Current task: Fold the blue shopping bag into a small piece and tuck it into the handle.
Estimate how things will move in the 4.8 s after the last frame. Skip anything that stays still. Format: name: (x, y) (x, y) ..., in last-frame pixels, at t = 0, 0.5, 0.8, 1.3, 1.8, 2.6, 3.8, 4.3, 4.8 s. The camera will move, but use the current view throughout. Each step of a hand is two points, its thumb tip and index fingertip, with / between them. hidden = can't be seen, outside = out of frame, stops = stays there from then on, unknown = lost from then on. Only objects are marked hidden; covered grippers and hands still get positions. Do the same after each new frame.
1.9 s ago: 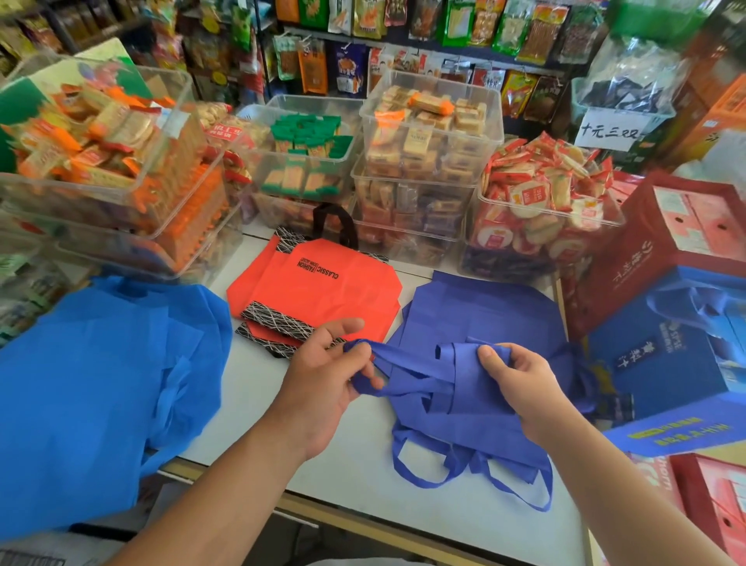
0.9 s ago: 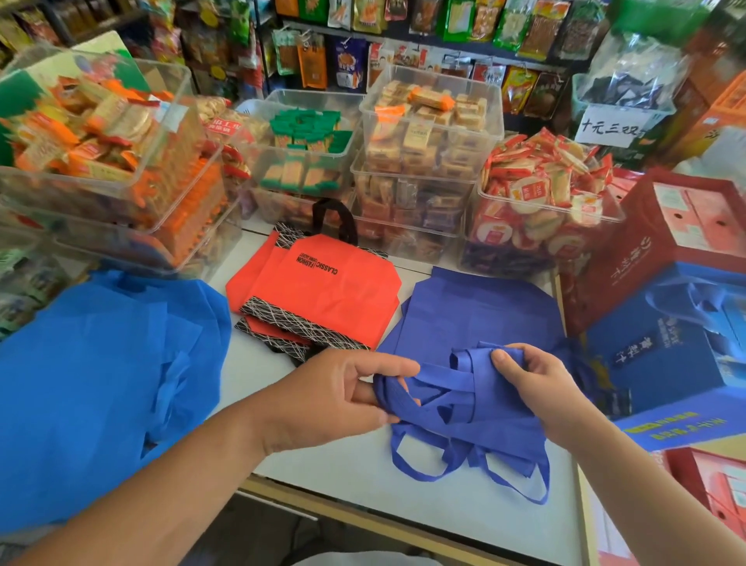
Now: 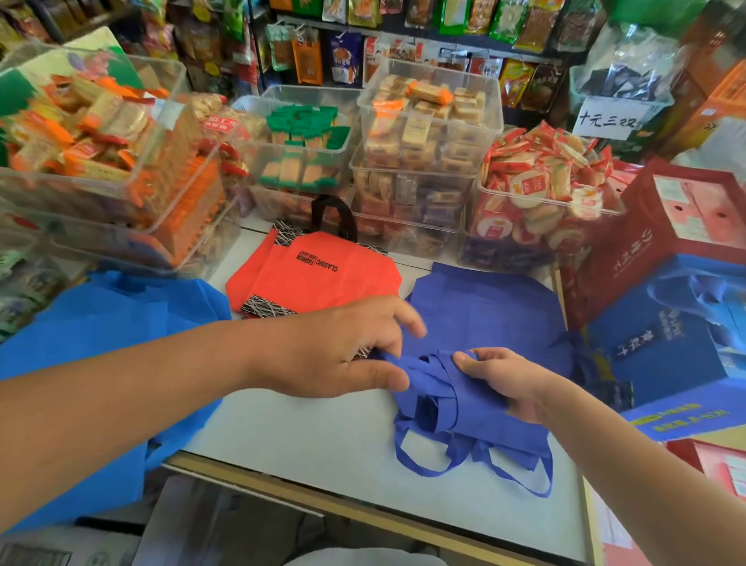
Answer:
dark blue fabric shopping bag: (460, 397) (441, 396) (445, 401) (427, 409) (430, 401) (485, 424) (532, 457) (560, 469) (569, 487)
left hand: (402, 377)/(376, 376) (375, 329)/(361, 355) (373, 350)/(370, 364) (407, 364)/(405, 384) (420, 410)/(416, 370) (477, 434)/(482, 390) (489, 429)/(477, 434) (508, 494)/(501, 478) (534, 418)/(514, 435)
right hand: (448, 357)/(452, 377) (440, 358)/(444, 379) (453, 366)/(455, 376) (432, 397)/(434, 378) (431, 395)/(431, 376) (478, 419)/(480, 401) (534, 420)/(532, 411) (546, 423)/(547, 420) (546, 433)/(546, 436)

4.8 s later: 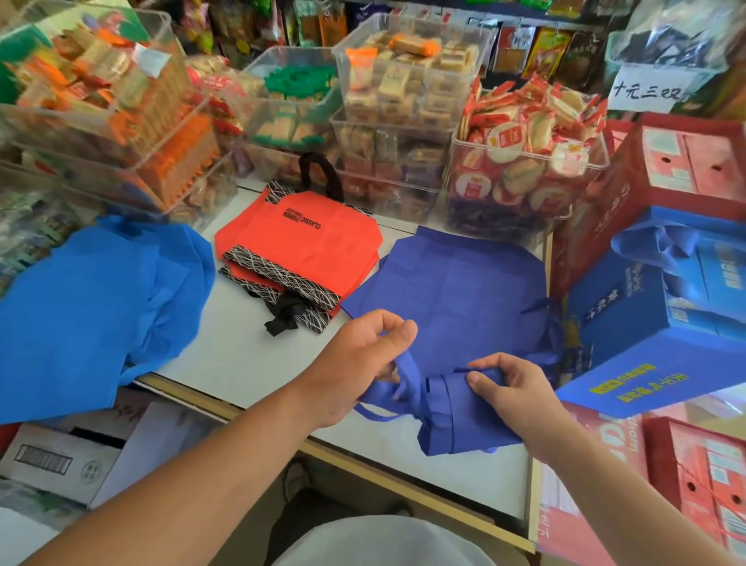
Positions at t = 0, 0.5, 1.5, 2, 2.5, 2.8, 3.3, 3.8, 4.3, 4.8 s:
dark blue fabric shopping bag: (464, 412) (475, 405) (475, 371) (456, 406) (468, 397) (445, 394) (441, 389) (437, 407) (439, 413) (418, 408)
left hand: (417, 329)/(401, 348) (358, 392)/(365, 380) (375, 334)/(384, 304) (371, 354)/(402, 295) (375, 385)/(367, 374) (399, 309)/(383, 325) (395, 385)/(414, 354) (418, 386)/(435, 358) (411, 371)/(432, 378) (411, 372)/(420, 356)
right hand: (469, 372)/(466, 373) (472, 365)/(471, 367) (486, 334)/(482, 329) (462, 364)/(459, 362) (465, 352)/(465, 352) (451, 350)/(451, 351) (458, 363)/(458, 359) (445, 369)/(440, 364) (447, 373)/(449, 358) (418, 362)/(422, 357)

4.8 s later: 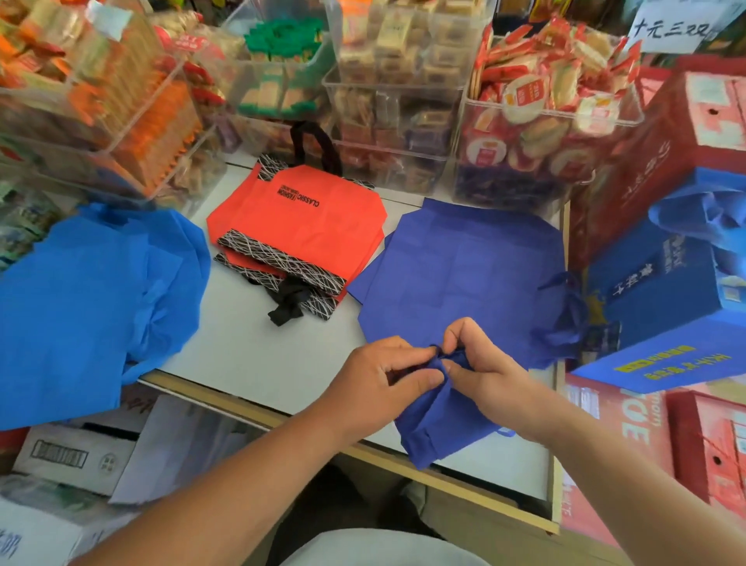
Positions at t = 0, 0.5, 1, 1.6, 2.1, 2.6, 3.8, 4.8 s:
dark blue fabric shopping bag: (443, 413) (379, 383) (338, 339) (330, 355) (346, 371) (351, 362) (352, 326) (361, 320)
left hand: (433, 373)/(441, 354) (377, 351)/(378, 342) (340, 322)/(319, 311) (344, 320)/(315, 320) (339, 328)/(330, 324) (329, 326)/(349, 302) (352, 279)/(360, 281) (343, 314)/(357, 291)
right hand: (440, 362)/(444, 357) (375, 310)/(381, 320) (353, 315)/(344, 317) (334, 302)/(334, 313) (352, 337)/(346, 329) (354, 328)/(359, 318) (361, 293)/(372, 283) (374, 307)/(372, 296)

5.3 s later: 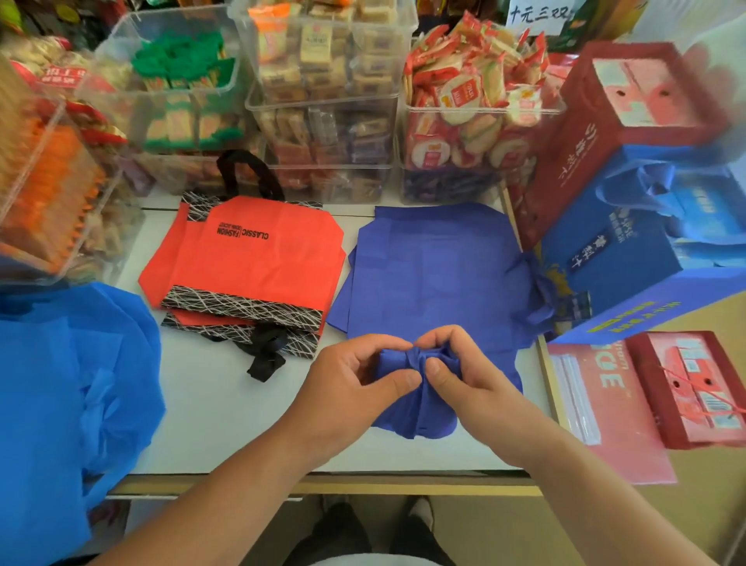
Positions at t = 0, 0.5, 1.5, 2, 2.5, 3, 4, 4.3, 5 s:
dark blue fabric shopping bag: (417, 392) (542, 415) (558, 393) (554, 399) (556, 406) (558, 408) (447, 417) (452, 429) (453, 447)
left hand: (413, 373)/(417, 348) (538, 403)/(521, 384) (570, 413)/(539, 358) (547, 409)/(529, 386) (553, 413)/(537, 392) (560, 428)/(538, 408) (428, 420)/(419, 409) (444, 415)/(431, 411) (432, 420)/(439, 426)
right hand: (426, 359)/(417, 353) (550, 382)/(530, 386) (567, 360)/(551, 351) (566, 403)/(552, 381) (567, 409)/(550, 384) (572, 416)/(544, 398) (460, 429)/(459, 378) (454, 414)/(453, 388) (448, 425)/(445, 422)

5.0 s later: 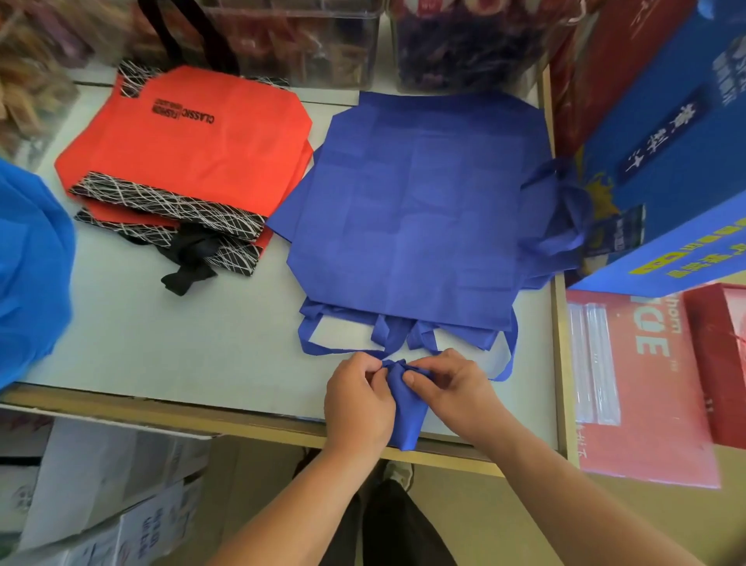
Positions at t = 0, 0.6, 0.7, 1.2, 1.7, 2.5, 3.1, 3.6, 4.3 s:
dark blue fabric shopping bag: (404, 401) (409, 402) (413, 403) (393, 399) (388, 390) (382, 382) (379, 381) (366, 381) (353, 374)
left hand: (383, 365)/(389, 373) (385, 367)/(401, 354) (390, 370)/(409, 358) (395, 387)/(378, 380) (379, 364)/(380, 360) (384, 377)/(385, 353) (372, 378)/(396, 378) (394, 402)/(368, 357) (373, 406)/(380, 374)
right hand: (404, 373)/(399, 369) (398, 372)/(392, 369) (395, 374)/(388, 370) (416, 372)/(412, 376) (406, 365)/(400, 364) (405, 364)/(394, 365) (394, 359)/(402, 364) (384, 362)/(397, 373) (393, 385)/(377, 358)

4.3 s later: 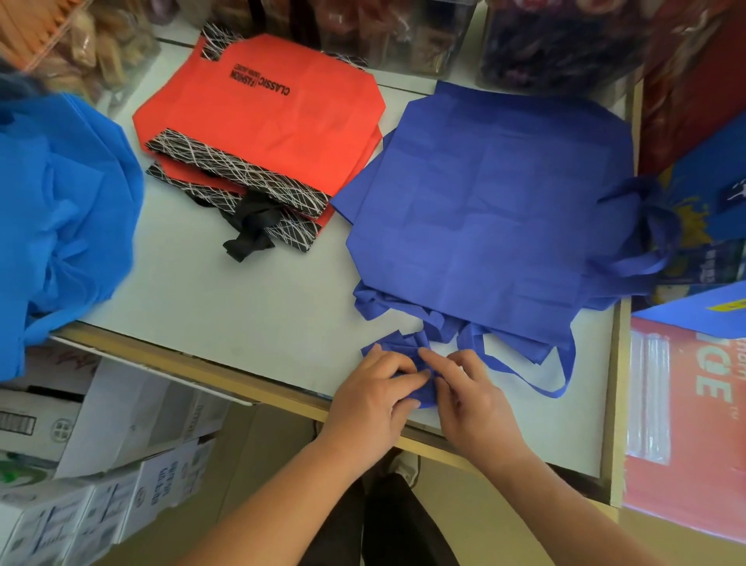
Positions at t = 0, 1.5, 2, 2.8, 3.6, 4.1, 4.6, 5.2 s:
dark blue fabric shopping bag: (408, 366) (559, 429) (565, 437) stops
dark blue fabric shopping bag: (476, 217) (476, 217) (476, 217) (471, 184) (320, 248) (319, 239) (334, 220) (386, 265)
left hand: (414, 401)/(426, 370) (527, 395)/(521, 394) (421, 329)/(422, 318) (339, 200)/(347, 210) (373, 365)/(376, 362) (248, 347)/(248, 268) (228, 282)/(244, 270) (261, 260)/(265, 262)
right hand: (438, 384)/(425, 354) (552, 443)/(559, 393) (566, 360)/(563, 350) (591, 277)/(587, 257) (413, 355)/(405, 322) (347, 373)/(356, 309) (437, 330)/(424, 317) (503, 301)/(496, 308)

